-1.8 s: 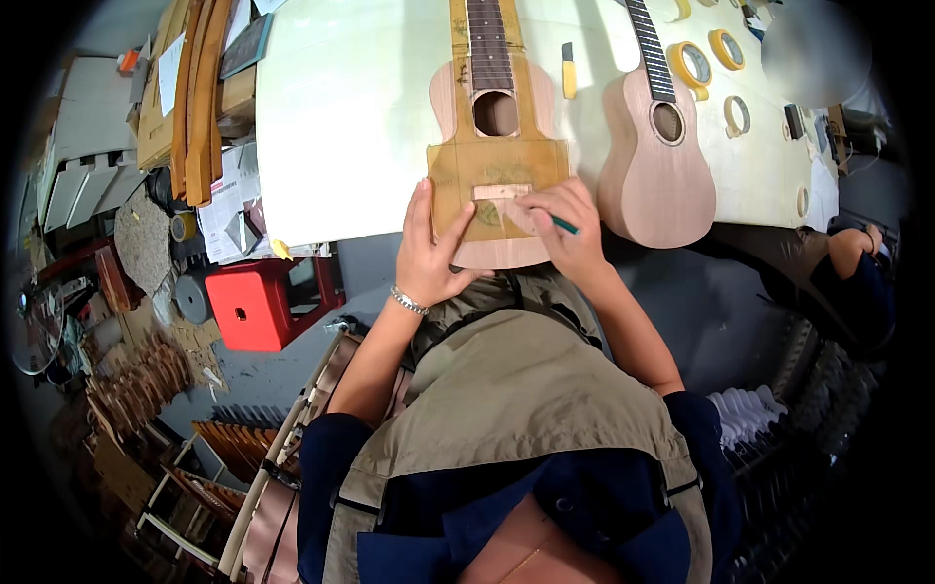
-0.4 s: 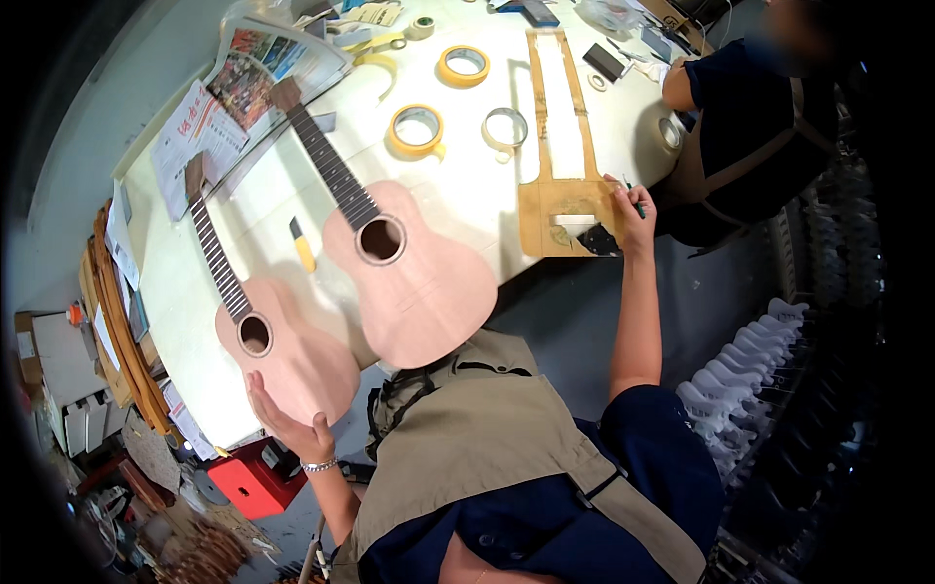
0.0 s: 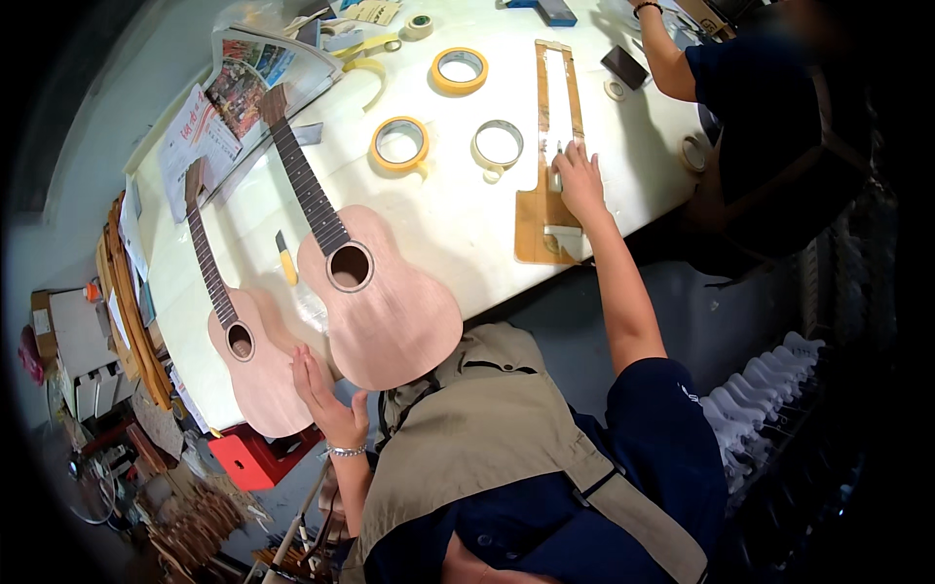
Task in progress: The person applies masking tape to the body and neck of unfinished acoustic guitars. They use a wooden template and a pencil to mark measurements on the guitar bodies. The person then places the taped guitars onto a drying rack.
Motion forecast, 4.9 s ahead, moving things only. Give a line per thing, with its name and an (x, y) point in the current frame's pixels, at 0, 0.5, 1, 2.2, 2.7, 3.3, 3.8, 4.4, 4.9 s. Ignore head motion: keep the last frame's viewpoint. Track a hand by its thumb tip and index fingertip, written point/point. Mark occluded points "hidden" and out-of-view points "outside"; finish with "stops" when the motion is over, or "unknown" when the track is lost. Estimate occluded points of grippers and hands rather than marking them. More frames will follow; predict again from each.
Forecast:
cream masking tape roll: (497, 145) (465, 155) (426, 262) (465, 282) (463, 279) (457, 277) (363, 328) (254, 390) (311, 366)
yellow-handled blade: (285, 258) (285, 258) (285, 258) (285, 258) (283, 246) (413, 332) (230, 349) (211, 393) (211, 393)
left hand: (364, 388)/(305, 355) (371, 361)/(327, 335) (386, 316)/(385, 314) (392, 347)/(381, 324) (288, 256)/(273, 252) (407, 319)/(402, 325) (225, 343)/(227, 340) (269, 397)/(266, 393) (274, 391)/(267, 395)
right hand: (570, 172)/(558, 157) (464, 150)/(463, 137) (408, 299)/(423, 238) (444, 286)/(417, 272) (440, 288)/(417, 276) (434, 290)/(418, 282) (350, 347)/(345, 318) (267, 402)/(258, 375) (314, 360)/(288, 347)

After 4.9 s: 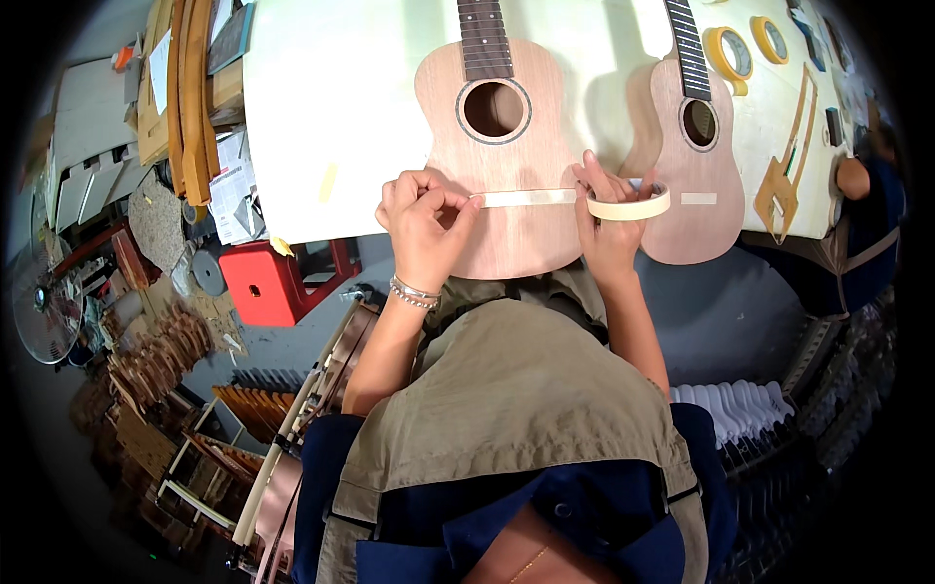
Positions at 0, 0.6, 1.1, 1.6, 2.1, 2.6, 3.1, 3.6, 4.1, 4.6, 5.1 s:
unfinished small wooden guitar: (494, 109) (494, 109) (494, 109) (494, 109) (494, 109) (455, 132) (346, 182) (399, 153) (389, 152) stops
unfinished small wooden guitar: (698, 123) (698, 123) (698, 123) (698, 123) (698, 123) (704, 125) outside outside stops
cream masking tape roll: (628, 201) (624, 202) (624, 195) (622, 195) (779, 105) stops
yellow masking tape roll: (729, 54) (729, 54) (729, 54) (729, 54) (729, 54) (729, 54) (729, 54) (741, 67) (722, 173) (719, 205) (719, 201)
yellow-handled blade: (329, 180) (329, 180) (376, 181) (527, 237) (354, 81) (369, 67) (384, 54) stops
left hand: (477, 206)/(458, 207) (474, 231)/(470, 194) (383, 173)/(372, 161) (524, 208)/(510, 210) (343, 57)/(339, 56) (439, 21)/outside (454, 188)/(509, 149) (569, 178)/(597, 145) (642, 167)/(635, 161) (413, 158)/(407, 156) (416, 151)/(369, 133)
right hand: (584, 189)/(583, 158) (583, 191)/(576, 160) (583, 188)/(575, 159) (569, 197)/(564, 174) (757, 116)/(769, 106) (656, 18)/(648, 11) (695, 72)/(703, 52) (739, 71)/(737, 69) (708, 187)/(724, 156) (679, 191)/(729, 162) (691, 184)/(739, 169)

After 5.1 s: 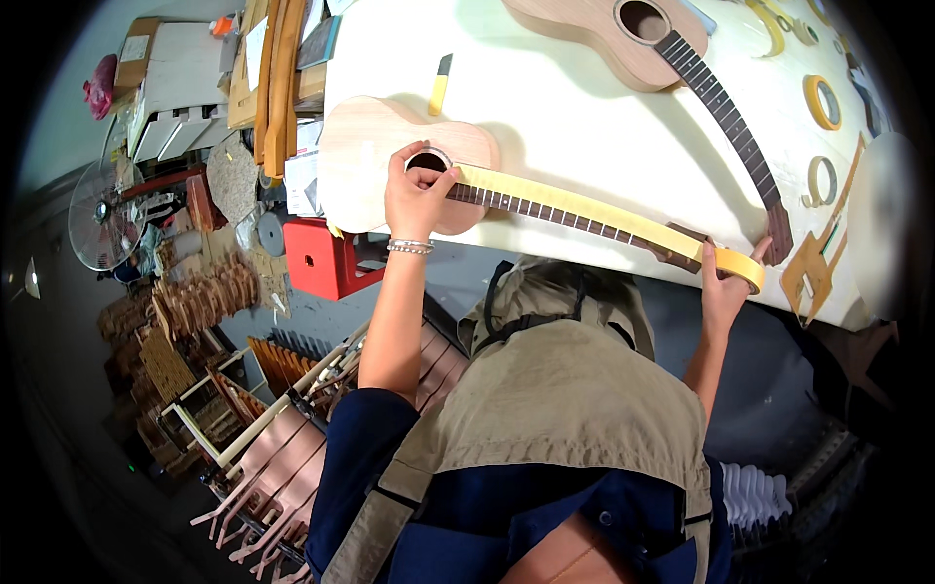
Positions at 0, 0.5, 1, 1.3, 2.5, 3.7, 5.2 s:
yellow masking tape roll: (735, 267) (727, 270) (718, 268) (717, 247) (705, 259) (733, 249) (721, 244)
yellow-handled blade: (440, 85) (440, 85) (440, 85) (439, 62) (612, 226) (591, 233) (626, 228)
left hand: (456, 173)/(421, 149) (493, 209)/(474, 157) (522, 108)/(508, 92) (439, 70)/(425, 69) (629, 254)/(623, 222) (445, 172)/(427, 147) (629, 222)/(625, 191)
right hand: (709, 245)/(765, 238) (696, 248)/(754, 237) (688, 234)/(716, 219) (684, 216)/(704, 197) (661, 249)/(706, 223) (708, 231)/(764, 221) (686, 220)/(723, 201)

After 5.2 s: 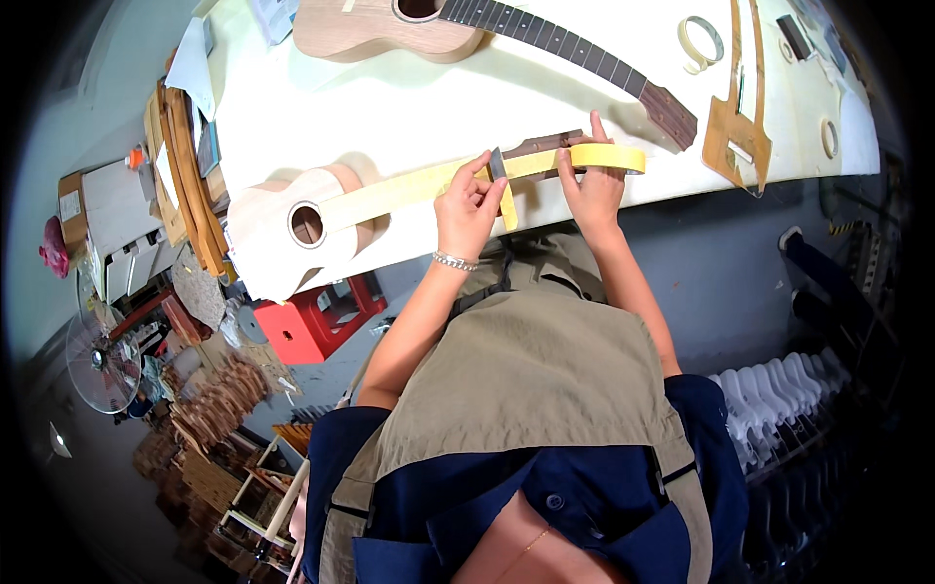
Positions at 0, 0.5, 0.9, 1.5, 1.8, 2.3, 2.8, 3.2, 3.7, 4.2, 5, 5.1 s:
yellow masking tape roll: (608, 158) (673, 155) (693, 112) (733, 149) (733, 147) (730, 142) (723, 144) (726, 144) (744, 138) (744, 129) (721, 139) (720, 141)
yellow-handled blade: (503, 190) (501, 132) (485, 116) (485, 116) (485, 116) (485, 116) (489, 113) (617, 103) (616, 107) (574, 105) (563, 114) (563, 114)
left hand: (503, 183)/(488, 157) (501, 145)/(494, 116) (605, 112)/(602, 107) (441, 12)/(433, 4) (441, 14)/(414, 2) (505, 63)/(486, 5) (492, 127)/(490, 107) (619, 105)/(610, 76) (624, 105)/(620, 76) (610, 127)/(601, 87) (436, 25)/(429, 20) (436, 25)/(430, 20)
right hand: (562, 153)/(590, 116) (614, 153)/(649, 123) (668, 132)/(689, 107) (696, 143)/(744, 142) (699, 141)/(751, 145) (687, 136)/(742, 138) (682, 130)/(716, 130) (679, 126)/(707, 123) (668, 128)/(685, 108) (671, 132)/(718, 119) (681, 132)/(732, 124) (682, 131)/(734, 127)

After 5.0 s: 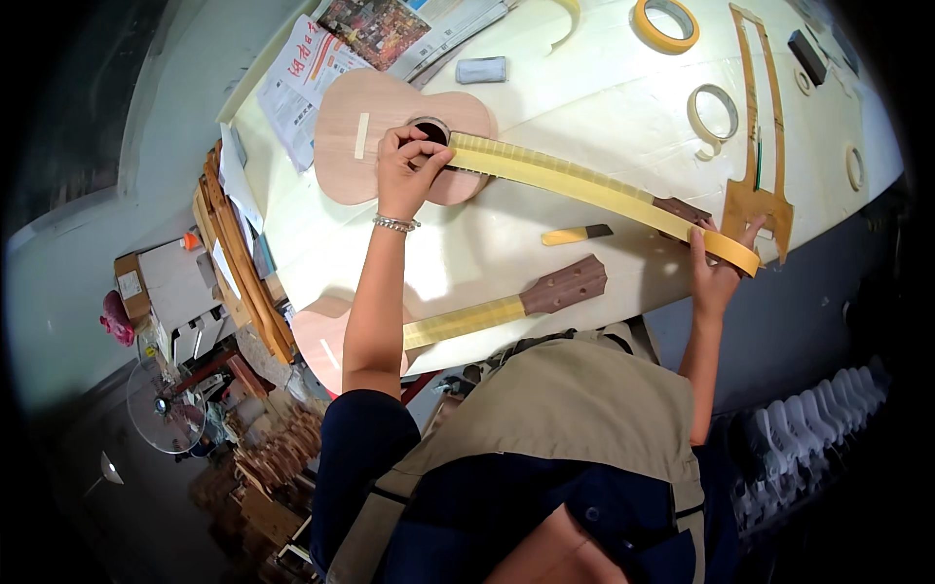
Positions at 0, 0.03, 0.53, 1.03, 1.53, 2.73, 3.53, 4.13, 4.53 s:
unfinished small wooden guitar: (409, 336) (409, 336) (409, 336) (409, 336) (409, 336) (409, 336) (359, 421) (364, 506) (370, 493)
unfinished small wooden guitar: (430, 140) (430, 140) (430, 140) (430, 140) (430, 140) (430, 140) (314, 185) (341, 358) (343, 364)
yellow masking tape roll: (728, 251) (726, 251) (725, 250) (721, 249) (715, 250) (609, 98) (601, 118) stops
left hand: (446, 154)/(439, 148) (446, 154)/(440, 148) (430, 151)/(408, 128) (491, 203)/(449, 140) (601, 249)/(610, 235) (568, 238)/(576, 224) (384, 159)/(376, 121) (220, 396)/(188, 367) (234, 436)/(233, 330)
right hand: (693, 232)/(746, 212) (694, 231)/(749, 212) (693, 231)/(753, 216) (688, 222)/(748, 216) (678, 220)/(726, 207) (593, 132)/(588, 118) (486, 311)/(482, 298) (361, 567)/(361, 581) (292, 441)/(291, 403)

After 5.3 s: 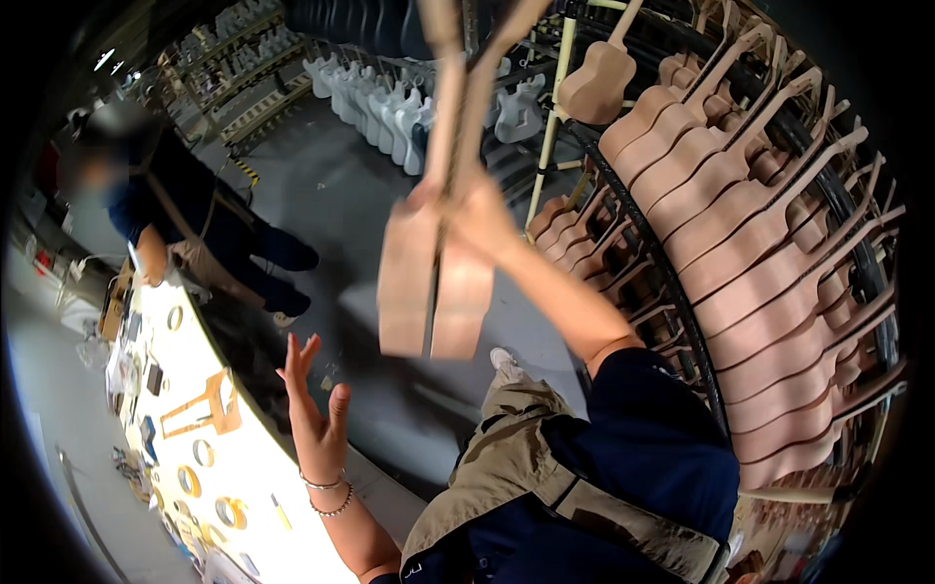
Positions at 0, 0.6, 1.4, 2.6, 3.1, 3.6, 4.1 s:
unfinished small wooden guitar: (465, 251) (608, 92) (640, 108) hidden hidden hidden hidden
unfinished small wooden guitar: (413, 248) (580, 74) (617, 86) hidden hidden hidden hidden
yellow-handled blade: (248, 562) (248, 562) (248, 562) (248, 562) (248, 562) (248, 562) (262, 580)
unfinished small wooden guitar: hidden hidden hidden (336, 265) (331, 545) (391, 579) outside
unfinished small wooden guitar: hidden hidden hidden (364, 277) (236, 495) (255, 470) (298, 509)
left hand: (350, 385)/(295, 337) (391, 288)/(375, 272) (408, 258)/(396, 249) (366, 339)/(335, 317) (338, 576)/outside outside (346, 558)/(350, 562)
right hand: (418, 193)/(430, 163) (621, 26)/(619, 36) (651, 45)/(684, 59) (290, 221)/(303, 193) (156, 493)/(164, 494) (217, 523)/(232, 521) (261, 564)/(276, 560)

